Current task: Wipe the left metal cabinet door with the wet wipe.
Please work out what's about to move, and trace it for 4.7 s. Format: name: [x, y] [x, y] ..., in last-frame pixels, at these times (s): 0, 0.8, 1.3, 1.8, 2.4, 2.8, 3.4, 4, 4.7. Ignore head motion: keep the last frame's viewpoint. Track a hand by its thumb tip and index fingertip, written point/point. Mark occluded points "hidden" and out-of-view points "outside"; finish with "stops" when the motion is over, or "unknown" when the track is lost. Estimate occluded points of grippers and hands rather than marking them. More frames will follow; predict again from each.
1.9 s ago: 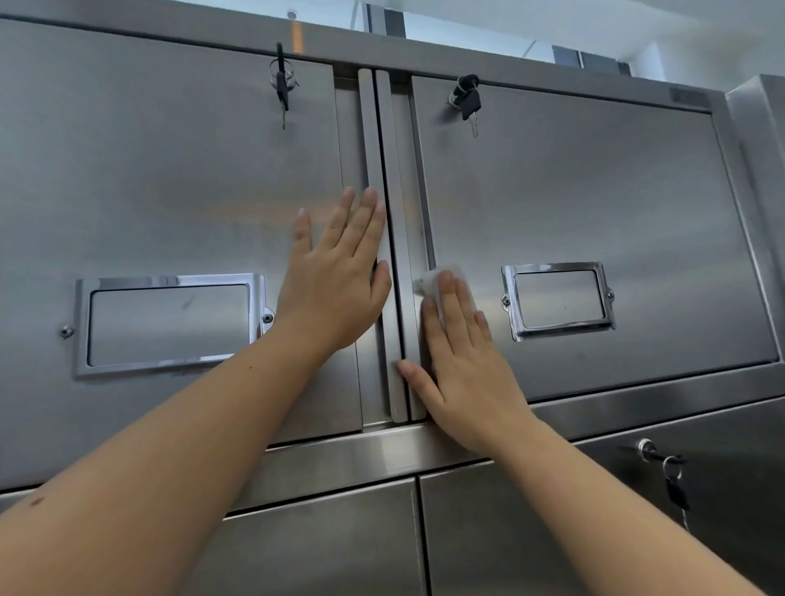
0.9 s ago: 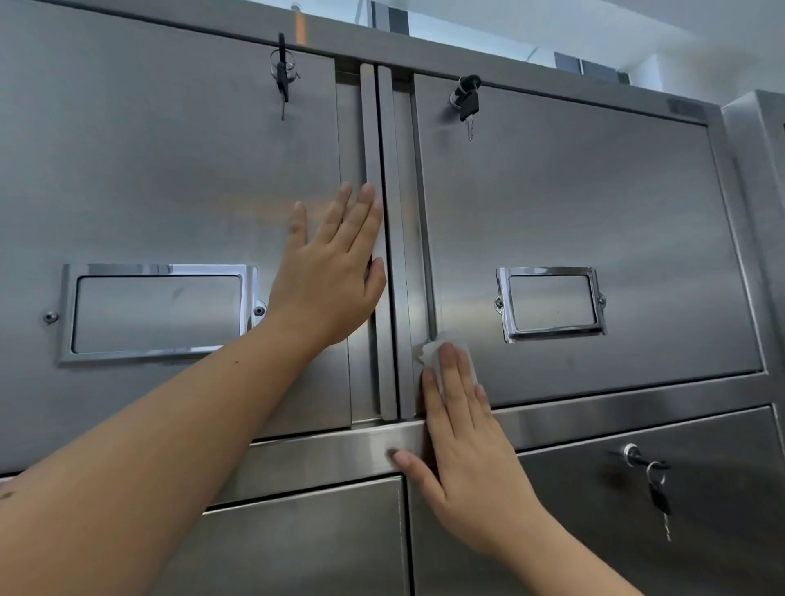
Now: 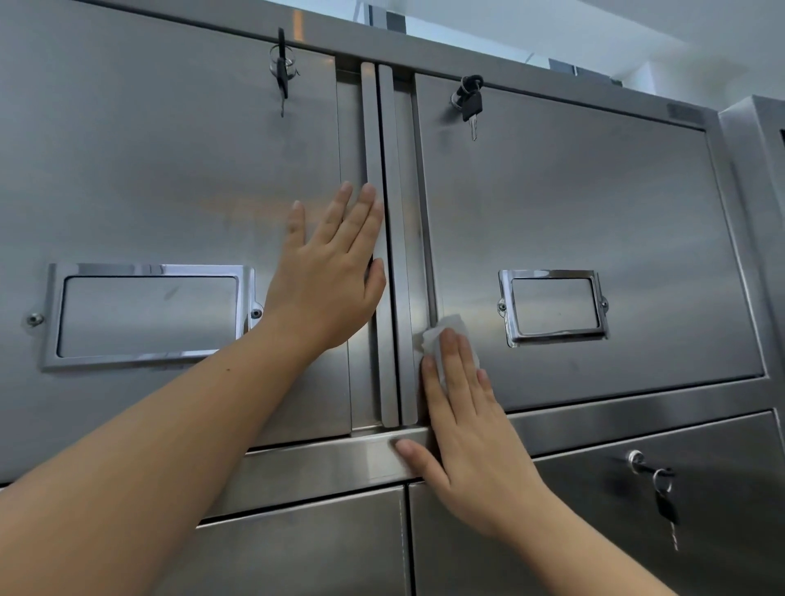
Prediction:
white wet wipe: [449, 343] [433, 173] [429, 115] [426, 80] [432, 98] [389, 94] [388, 124] [419, 149] [418, 138]
left hand: [377, 252]/[375, 187] [369, 242]/[364, 184] [375, 248]/[364, 197] [373, 252]/[363, 198] stops
right hand: [398, 435]/[430, 341] [385, 235]/[411, 168] [383, 164]/[409, 114] [380, 122]/[409, 83] [386, 154]/[420, 98] [381, 162]/[379, 100] [427, 163]/[386, 140] [368, 181]/[386, 124] [364, 167]/[381, 116]

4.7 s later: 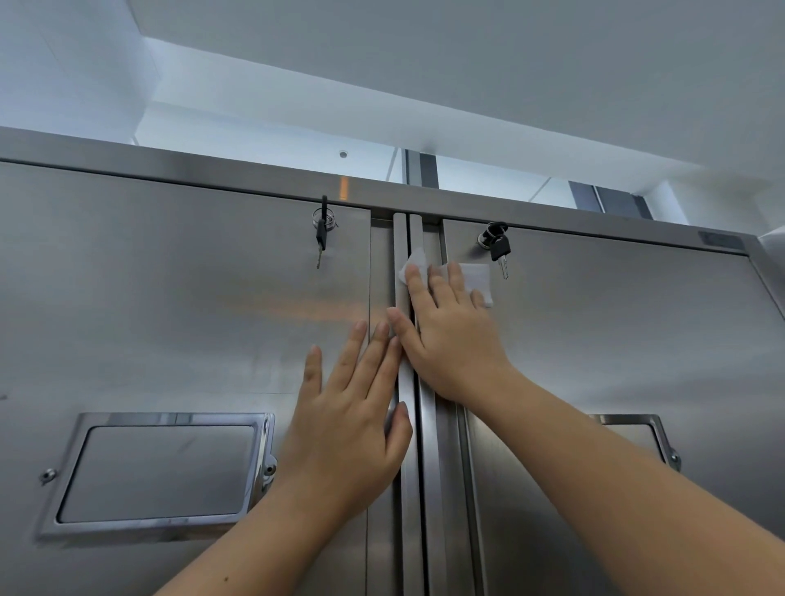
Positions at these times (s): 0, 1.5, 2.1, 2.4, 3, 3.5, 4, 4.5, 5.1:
white wet wipe: [446, 279] [437, 242] [442, 277] [438, 234] [437, 232] [440, 248] [442, 302] [450, 346] [455, 397]
left hand: [401, 402]/[391, 342] [399, 416]/[375, 348] [397, 416]/[375, 348] [397, 417]/[377, 350] [397, 419]/[379, 355] [398, 419]/[383, 354] [392, 417]/[367, 340] [374, 415]/[364, 348] [374, 424]/[369, 347]
right hand: [392, 307]/[411, 258] [384, 280]/[411, 228] [390, 320]/[411, 260] [384, 263]/[407, 219] [384, 264]/[407, 217] [392, 283]/[410, 235] [397, 343]/[412, 283] [400, 394]/[413, 329] [405, 453]/[418, 379]

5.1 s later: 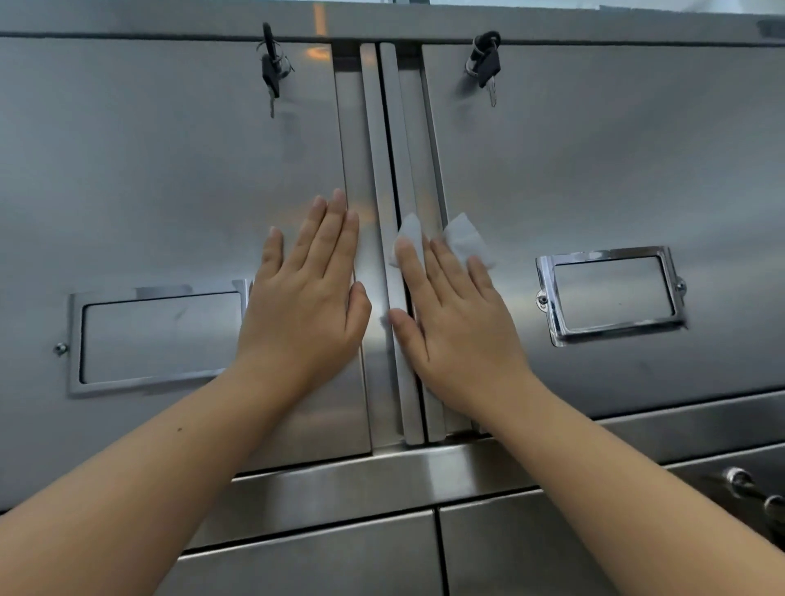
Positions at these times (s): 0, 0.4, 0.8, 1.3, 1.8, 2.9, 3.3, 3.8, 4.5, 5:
white wet wipe: [442, 245] [439, 240] [441, 245] [449, 345] [460, 388] [462, 406] [459, 375] [454, 355] [461, 409] [466, 410]
left hand: [358, 279]/[346, 206] [359, 278]/[348, 204] [363, 284]/[348, 207] [361, 282]/[346, 205] [361, 280]/[347, 203] [360, 278]/[345, 203] [360, 280]/[346, 205] [360, 283]/[346, 206] [359, 282]/[346, 206] [341, 276]/[344, 213]
right hand: [392, 302]/[403, 234] [391, 298]/[405, 232] [387, 303]/[405, 234] [401, 411]/[420, 341] [403, 462]/[425, 379] [398, 488]/[428, 396] [386, 455]/[420, 363] [387, 432]/[419, 348] [391, 500]/[431, 405] [397, 487]/[439, 399]

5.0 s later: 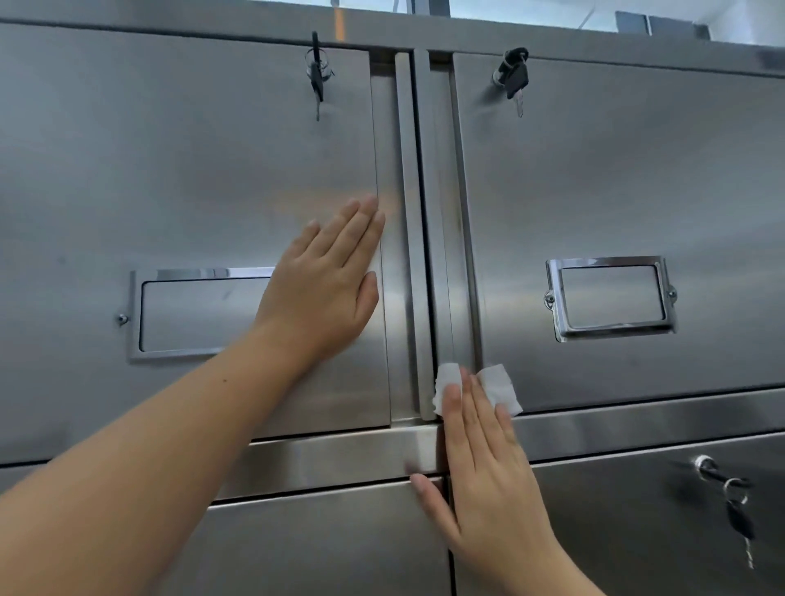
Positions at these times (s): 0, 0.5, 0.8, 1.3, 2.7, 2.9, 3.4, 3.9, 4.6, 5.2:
white wet wipe: [476, 391] [470, 356] [446, 321] [459, 363] [441, 304] [455, 403] [451, 390] [450, 353] [429, 192] [423, 85]
left hand: [373, 267]/[376, 210] [372, 267]/[375, 208] [369, 264]/[368, 203] [362, 261]/[360, 197] [363, 263]/[358, 201] [361, 262]/[358, 200] [361, 262]/[358, 200] [362, 262]/[358, 203] [361, 263]/[356, 207] [361, 264]/[356, 211]
right hand: [413, 454]/[452, 381] [412, 413]/[448, 346] [391, 392]/[420, 311] [409, 447]/[424, 359] [391, 391]/[411, 295] [408, 511]/[420, 402] [399, 497]/[417, 384] [403, 450]/[419, 347] [380, 266]/[402, 174] [366, 136]/[398, 59]

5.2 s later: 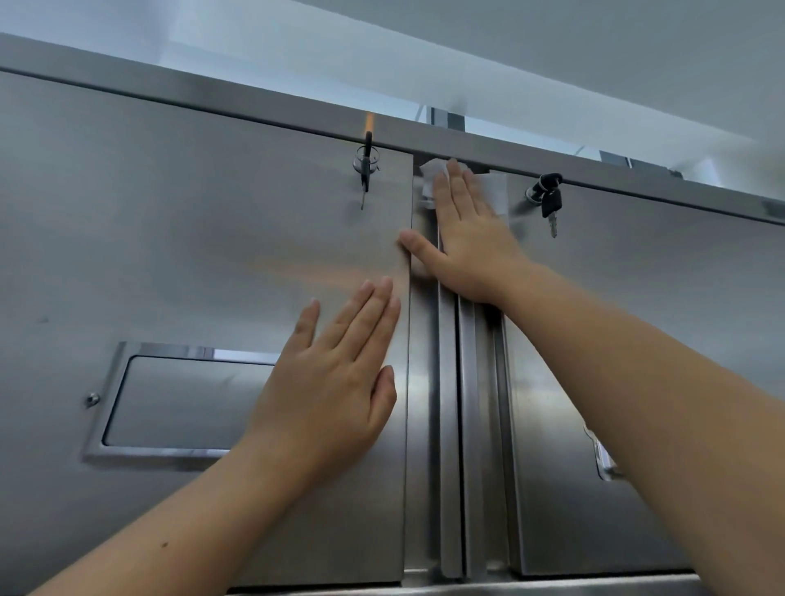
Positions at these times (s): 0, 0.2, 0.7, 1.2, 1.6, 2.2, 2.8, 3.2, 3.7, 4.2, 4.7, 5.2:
white wet wipe: [464, 190] [463, 182] [465, 195] [471, 293] [465, 193] [468, 262] [487, 504] [421, 531] [429, 494] [428, 479] [429, 475] [426, 426]
left hand: [386, 362]/[385, 301] [385, 362]/[385, 302] [387, 362]/[384, 301] [388, 361]/[383, 302] [388, 362]/[385, 300] [386, 361]/[379, 289] [374, 357]/[382, 289] [372, 355]/[382, 287] [372, 354]/[382, 286] [368, 354]/[379, 288] [370, 354]/[380, 288] [364, 350]/[381, 287]
right hand: [403, 228]/[440, 165] [401, 213]/[439, 156] [405, 234]/[442, 170] [405, 356]/[441, 273] [407, 227]/[441, 171] [410, 304]/[443, 233] [423, 585]/[454, 470] outside/[373, 513] outside/[386, 483] [323, 593]/[391, 464] [323, 567]/[394, 447] [328, 522]/[393, 399]

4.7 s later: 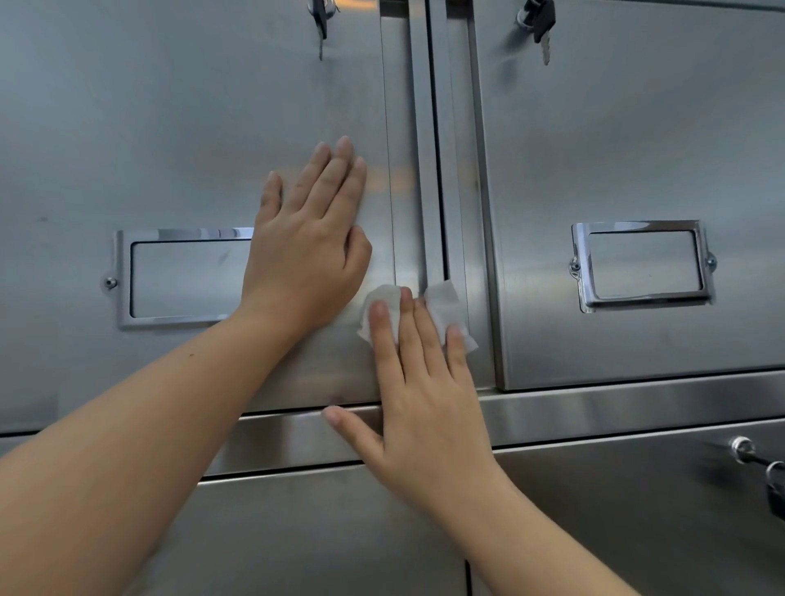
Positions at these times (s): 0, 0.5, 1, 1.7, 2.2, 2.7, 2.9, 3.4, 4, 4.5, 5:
white wet wipe: [418, 320] [410, 277] [409, 229] [397, 125] [397, 87] [393, 48] [395, 75] [394, 6] [396, 23] [392, 5] [391, 56]
left hand: [353, 220]/[356, 152] [346, 216]/[357, 152] [316, 214]/[322, 152] [307, 211]/[314, 154] [311, 214]/[313, 156] [322, 232]/[305, 163] [323, 231]/[303, 162] [317, 228]/[303, 161] [315, 229]/[304, 162] [311, 229]/[303, 164] [306, 227]/[303, 163]
right hand: [332, 391]/[387, 302] [331, 358]/[379, 258] [327, 307]/[372, 206] [329, 200]/[358, 106] [327, 154]/[358, 63] [329, 116]/[356, 30] [332, 140]/[354, 53] [323, 71]/outside [322, 94]/[353, 11] [313, 69]/outside [327, 106]/[352, 31]

